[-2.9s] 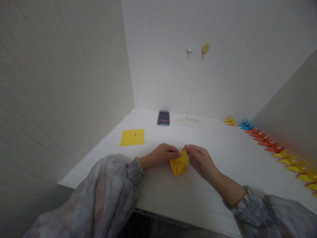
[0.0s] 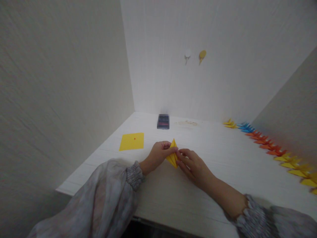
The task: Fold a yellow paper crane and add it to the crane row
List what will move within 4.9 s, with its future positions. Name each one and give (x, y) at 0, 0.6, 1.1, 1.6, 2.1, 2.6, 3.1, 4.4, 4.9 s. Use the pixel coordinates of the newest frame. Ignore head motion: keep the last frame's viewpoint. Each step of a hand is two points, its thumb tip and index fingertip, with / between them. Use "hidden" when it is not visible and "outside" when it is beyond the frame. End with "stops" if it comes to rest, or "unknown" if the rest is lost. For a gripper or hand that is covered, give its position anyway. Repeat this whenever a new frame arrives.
partly folded yellow origami paper: (173, 154) (176, 159) (178, 159) (178, 159) (178, 161) (178, 163) (178, 165) stops
left hand: (178, 148)/(176, 150) (180, 152)/(179, 155) (183, 163)/(183, 156) (182, 169)/(183, 156) (182, 164)/(182, 159) (182, 168)/(185, 164) (182, 170)/(183, 167) (181, 166)/(183, 166) (182, 165)/(180, 168)
right hand: (180, 163)/(173, 153) (180, 156)/(182, 157) (181, 156)/(185, 158) (181, 155)/(185, 158) (181, 155)/(183, 158) (181, 155)/(181, 158) (182, 155)/(180, 156) (186, 150)/(184, 153) (182, 155)/(181, 159)

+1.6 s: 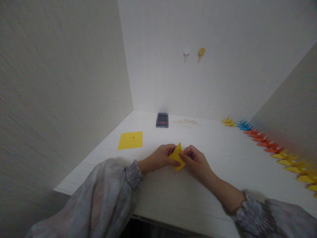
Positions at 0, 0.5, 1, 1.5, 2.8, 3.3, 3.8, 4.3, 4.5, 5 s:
partly folded yellow origami paper: (177, 157) (177, 160) (177, 162) (177, 164) (176, 166) (176, 165) (175, 160) stops
left hand: (182, 167)/(182, 155) (181, 163)/(182, 158) (181, 166)/(184, 162) (182, 168)/(182, 166) (181, 165)/(182, 164) (181, 164)/(179, 166) (180, 158)/(180, 156) (180, 158)/(176, 156) stops
right hand: (180, 154)/(185, 157) (181, 154)/(182, 157) (180, 154)/(181, 156) (181, 154)/(179, 155) (185, 149)/(183, 151) (182, 153)/(181, 158) (183, 151)/(182, 155) (180, 154)/(180, 158) (181, 152)/(181, 156) (185, 149)/(184, 154)

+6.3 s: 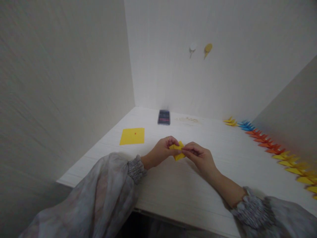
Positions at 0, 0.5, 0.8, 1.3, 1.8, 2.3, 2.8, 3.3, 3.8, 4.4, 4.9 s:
partly folded yellow origami paper: (178, 151) (178, 152) (178, 152) (179, 154) (179, 155) (180, 153) (181, 152) (182, 156) (182, 157) (181, 155) (179, 156)
left hand: (183, 153)/(178, 146) (182, 151)/(175, 141) (181, 148)/(176, 142) (182, 153)/(175, 143) (180, 147)/(174, 142) (182, 160)/(177, 146) (183, 164)/(179, 147) (183, 169)/(179, 152) (182, 170)/(179, 152) (181, 151)/(177, 149) (180, 154)/(177, 150)

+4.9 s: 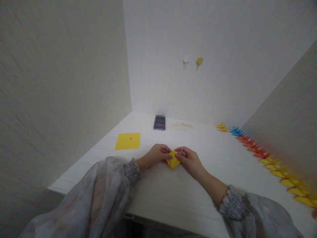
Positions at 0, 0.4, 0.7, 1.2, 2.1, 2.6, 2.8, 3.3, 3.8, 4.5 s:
partly folded yellow origami paper: (173, 159) (172, 160) (171, 161) (171, 161) (174, 153) (172, 157) (172, 158) (173, 161) (174, 163) (172, 161)
left hand: (174, 158)/(172, 154) (170, 156)/(169, 154) (167, 155)/(169, 155) (168, 157)/(169, 155) (174, 150)/(173, 151) (175, 152)/(171, 155) (174, 154)/(171, 154) (172, 156)/(172, 155) (174, 158)/(171, 156) (172, 156)/(171, 153)
right hand: (175, 155)/(176, 152) (175, 156)/(174, 155) (176, 157)/(174, 157) (176, 157)/(173, 158) (176, 153)/(174, 156) (175, 155)/(175, 156) (174, 156)/(174, 155) (177, 157)/(176, 155) (177, 158)/(176, 158) (174, 158)/(174, 160)

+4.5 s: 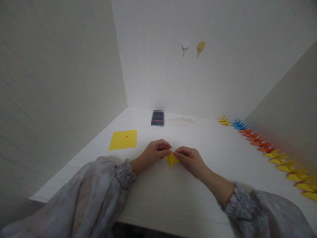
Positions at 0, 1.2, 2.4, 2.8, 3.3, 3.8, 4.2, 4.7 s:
partly folded yellow origami paper: (172, 158) (173, 154) (169, 149) (173, 149) (173, 151) (173, 148) (169, 143) (174, 147)
left hand: (172, 152)/(171, 149) (173, 150)/(168, 147) (174, 149)/(172, 151) (171, 146)/(172, 147) (170, 150)/(168, 148) (168, 145)/(167, 145) (166, 140)/(165, 141) (170, 143)/(170, 145)
right hand: (175, 154)/(175, 157) (177, 149)/(176, 154) (176, 151)/(175, 155) (178, 150)/(177, 154) (180, 151)/(179, 154) (181, 149)/(180, 154) (181, 148)/(178, 153) (177, 148)/(176, 153)

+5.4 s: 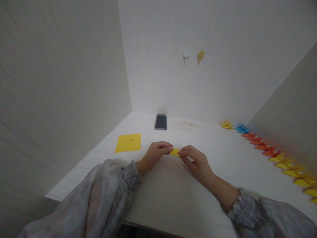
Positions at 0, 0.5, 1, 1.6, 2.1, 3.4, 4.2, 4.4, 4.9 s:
partly folded yellow origami paper: (175, 152) (173, 155) (175, 154) (178, 152) (179, 151) (180, 155) (174, 160) stops
left hand: (173, 148)/(173, 148) (172, 152)/(170, 145) (175, 151)/(175, 146) (177, 159)/(179, 152) (177, 152)/(176, 157) (178, 157)/(176, 157) (165, 159)/(173, 164) (166, 164)/(171, 168) (172, 164)/(174, 166)
right hand: (183, 156)/(178, 155) (178, 160)/(175, 158) (180, 157)/(177, 158) (182, 153)/(179, 154) (183, 151)/(180, 150) (181, 154)/(181, 158) (180, 164)/(174, 165) (182, 167)/(176, 167) (178, 165)/(177, 168)

